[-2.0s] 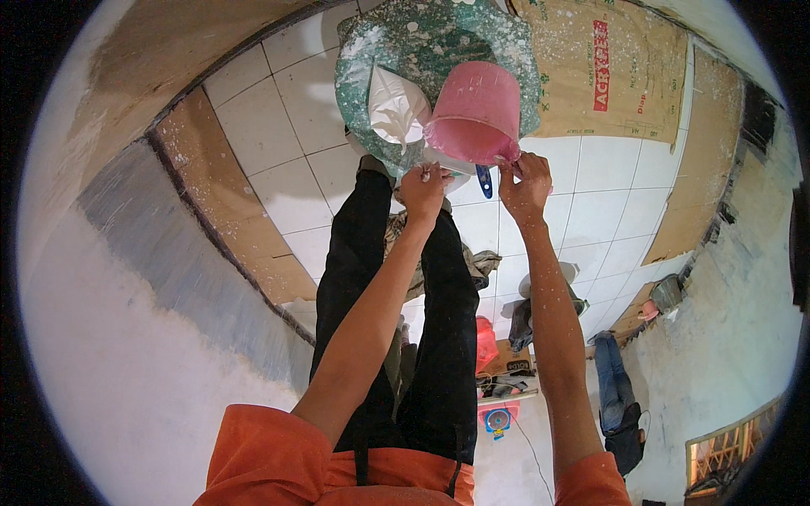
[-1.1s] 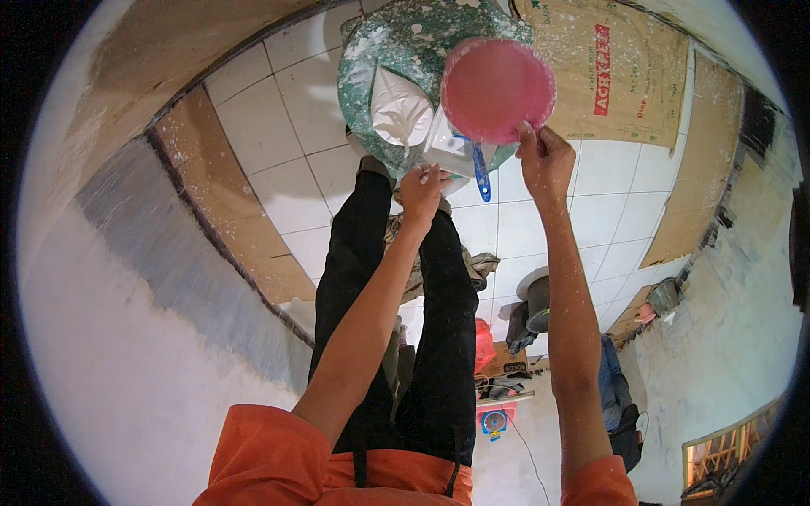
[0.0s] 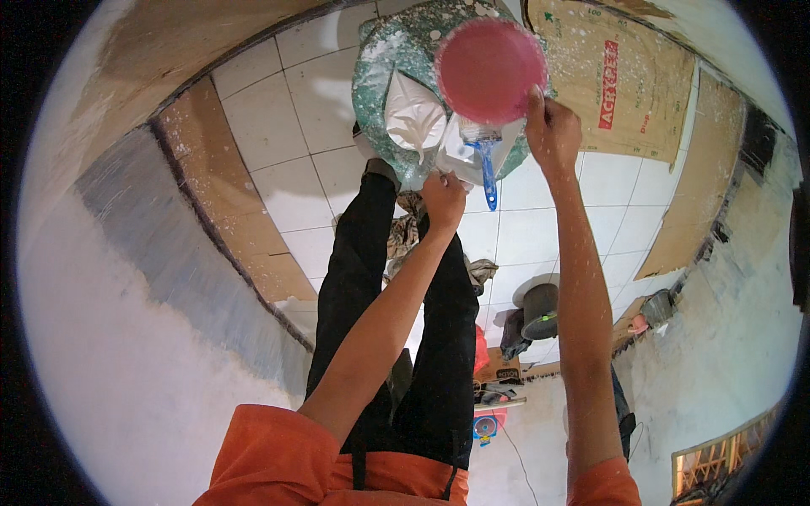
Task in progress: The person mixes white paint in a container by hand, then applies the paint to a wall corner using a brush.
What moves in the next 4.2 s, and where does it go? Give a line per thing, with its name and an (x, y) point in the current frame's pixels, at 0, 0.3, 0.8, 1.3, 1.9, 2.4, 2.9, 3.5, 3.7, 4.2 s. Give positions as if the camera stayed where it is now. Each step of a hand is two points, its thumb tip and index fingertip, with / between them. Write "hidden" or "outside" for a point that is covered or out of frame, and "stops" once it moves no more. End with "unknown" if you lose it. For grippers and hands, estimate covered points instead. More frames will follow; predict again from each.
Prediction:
pink plastic water scoop: (490, 71) (463, 42) (469, 59) stops
white rectangular paint container: (476, 147) (480, 139) (486, 167) (487, 192) (531, 252) (633, 504) outside hidden hidden outside
blue-handled paintbrush: (485, 152) (486, 152) (494, 185) (511, 213) outside hidden hidden hidden hidden hidden
left hand: (453, 172)/(453, 176) (450, 176)/(448, 180) (445, 201)/(444, 208) (440, 214)/(441, 213) (458, 292)/(459, 284) outside/(440, 416) unknown
right hand: (530, 93)/(533, 116) (507, 52)/(517, 70) (513, 72)/(517, 87) (554, 101)/(558, 90) (536, 310)/(541, 272) outside/(631, 487) unknown

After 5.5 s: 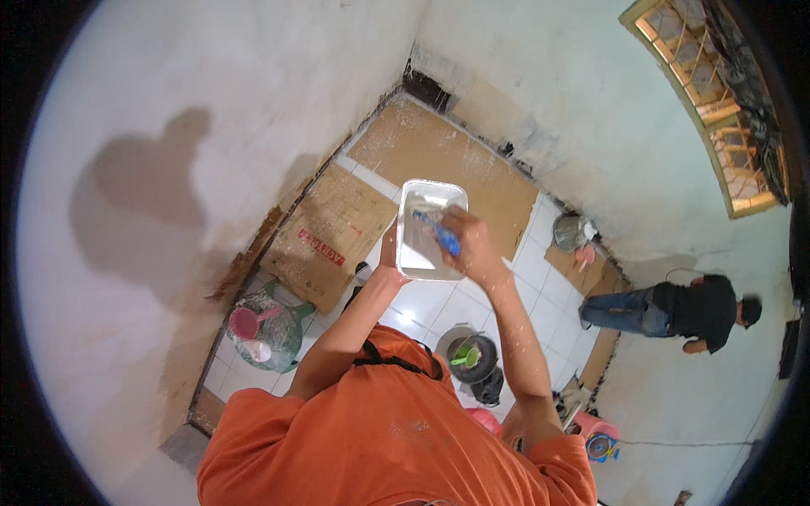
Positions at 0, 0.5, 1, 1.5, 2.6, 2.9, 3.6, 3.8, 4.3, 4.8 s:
white rectangular paint container: (432, 230) (451, 170) (457, 136) (478, 97) (478, 93) (471, 73) (465, 74) (453, 75) (445, 71) (444, 72)
blue-handled paintbrush: (438, 231) (474, 178) (472, 104) (482, 93) (488, 69) (488, 62) (467, 53) (467, 41) (461, 57) (469, 63)
left hand: (407, 212)/(431, 207) (425, 155)/(451, 150) (434, 122)/(454, 118) (456, 91)/(476, 86) (453, 88)/(467, 84) (449, 64)/(468, 62) (439, 66)/(460, 63) (431, 67)/(449, 63) (423, 67)/(437, 62) (419, 67)/(436, 63)
right hand: (440, 235)/(441, 224) (470, 186)/(471, 181) (474, 109)/(474, 106) (492, 100)/(484, 90) (496, 74)/(490, 65) (493, 67)/(490, 63) (471, 57)/(469, 56) (469, 44)/(465, 43) (463, 58)/(462, 56) (465, 67)/(467, 69)

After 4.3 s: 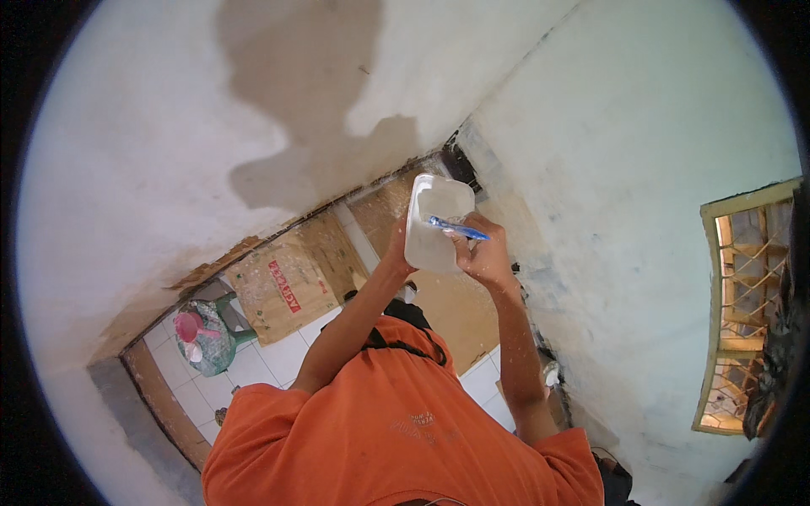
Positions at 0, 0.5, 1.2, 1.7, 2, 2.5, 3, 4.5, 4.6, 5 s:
blue-handled paintbrush: (457, 229) (461, 244) (470, 203) (466, 220) (458, 226) (463, 204) (440, 242) (448, 252) stops
right hand: (457, 233)/(458, 228) (451, 248)/(455, 251) (462, 203)/(461, 211) (451, 220)/(449, 232) (442, 229)/(442, 239) (450, 208)/(457, 211) (441, 245)/(445, 243) (452, 254)/(453, 249) (453, 256)/(453, 251) (453, 257)/(453, 257)

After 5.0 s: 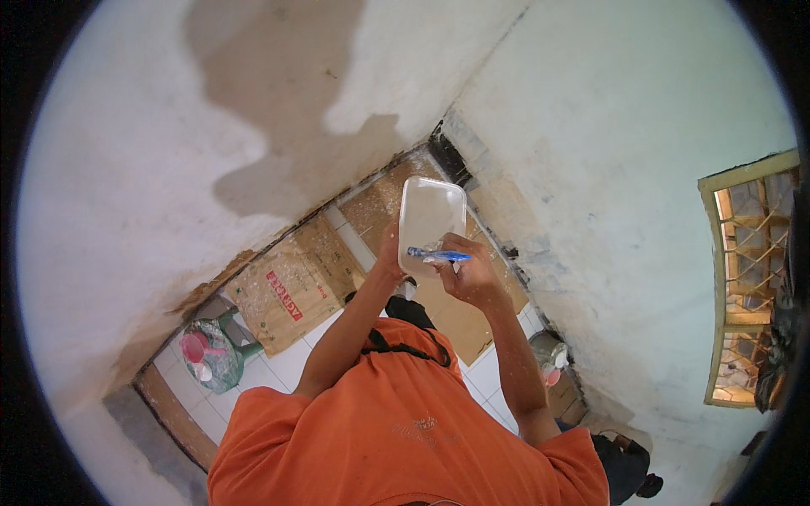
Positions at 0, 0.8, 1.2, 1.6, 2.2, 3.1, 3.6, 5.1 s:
blue-handled paintbrush: (438, 254) (442, 208) (445, 241) (457, 221) (462, 211) (464, 243) (458, 229) (440, 242)
right hand: (440, 261)/(440, 260) (448, 214)/(447, 209) (444, 247)/(442, 242) (459, 228)/(454, 222) (461, 217)/(457, 215) (462, 249)/(460, 244) (456, 236)/(457, 228) (441, 247)/(442, 246)

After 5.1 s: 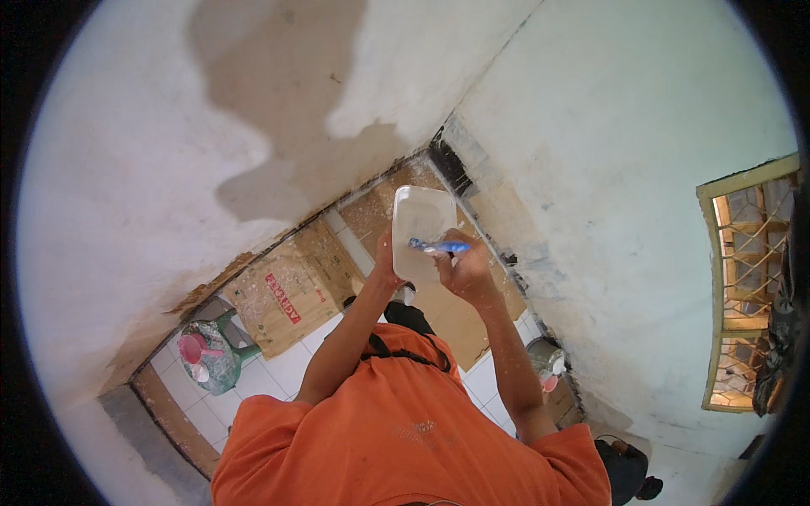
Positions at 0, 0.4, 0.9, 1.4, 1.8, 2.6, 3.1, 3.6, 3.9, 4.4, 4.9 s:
white rectangular paint container: (424, 234) (424, 233) (427, 237) (433, 229) (433, 232) (429, 234) (423, 231) (427, 241) (432, 247) (398, 246) (411, 247)
blue-handled paintbrush: (438, 247) (474, 232) (448, 214) (456, 245) (459, 254) (465, 215) (460, 242) (483, 246) (478, 253) (426, 257) (423, 261)
left hand: (398, 219)/(424, 215) (396, 220)/(421, 214) (399, 218)/(426, 217) (403, 213)/(428, 207) (409, 221)/(431, 214) (400, 217)/(425, 215) (397, 220)/(420, 214) (394, 224)/(421, 222) (404, 224)/(430, 220) (390, 241)/(406, 236) (410, 257)/(415, 238)
right hand: (438, 251)/(439, 250) (459, 231)/(455, 223) (451, 220)/(451, 215) (446, 246)/(452, 249) (444, 252)/(448, 263) (450, 215)/(452, 223) (447, 245)/(453, 253) (470, 242)/(467, 247) (464, 245)/(462, 241) (439, 262)/(444, 266) (421, 266)/(428, 260)

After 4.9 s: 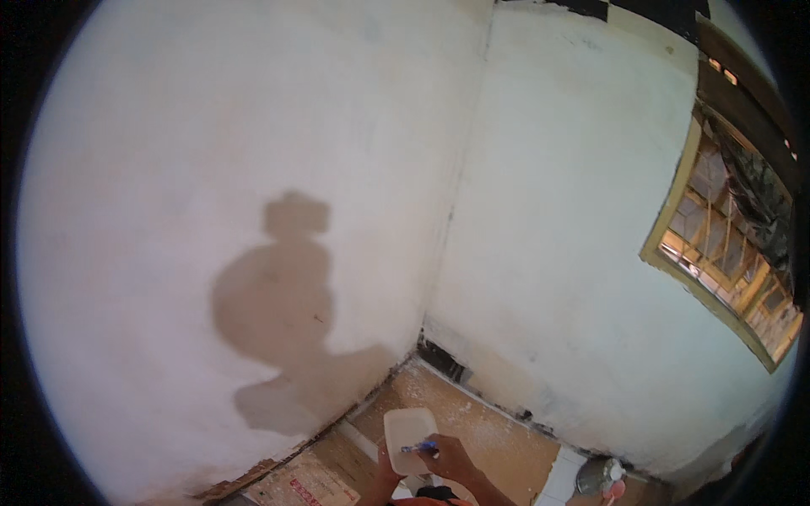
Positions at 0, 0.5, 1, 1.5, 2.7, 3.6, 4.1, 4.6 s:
white rectangular paint container: (411, 440) (412, 440) (409, 438) (416, 438) (452, 411) (469, 378) (485, 366) (493, 356)
blue-handled paintbrush: (420, 448) (419, 447) (424, 436) (438, 435) (473, 388) (497, 356) (509, 344) (515, 335)
left hand: (412, 447)/(414, 433) (414, 445)/(412, 431) (416, 445)/(408, 430) (421, 446)/(408, 430) (424, 396)/(450, 390) (449, 370)/(466, 365) (465, 358)/(482, 354) (478, 343)/(494, 346)
right hand: (419, 451)/(424, 446) (414, 454)/(421, 447) (419, 441)/(428, 436) (429, 440)/(437, 437) (459, 397)/(463, 393) (481, 360)/(487, 363) (500, 347)/(502, 347) (509, 338)/(513, 341)

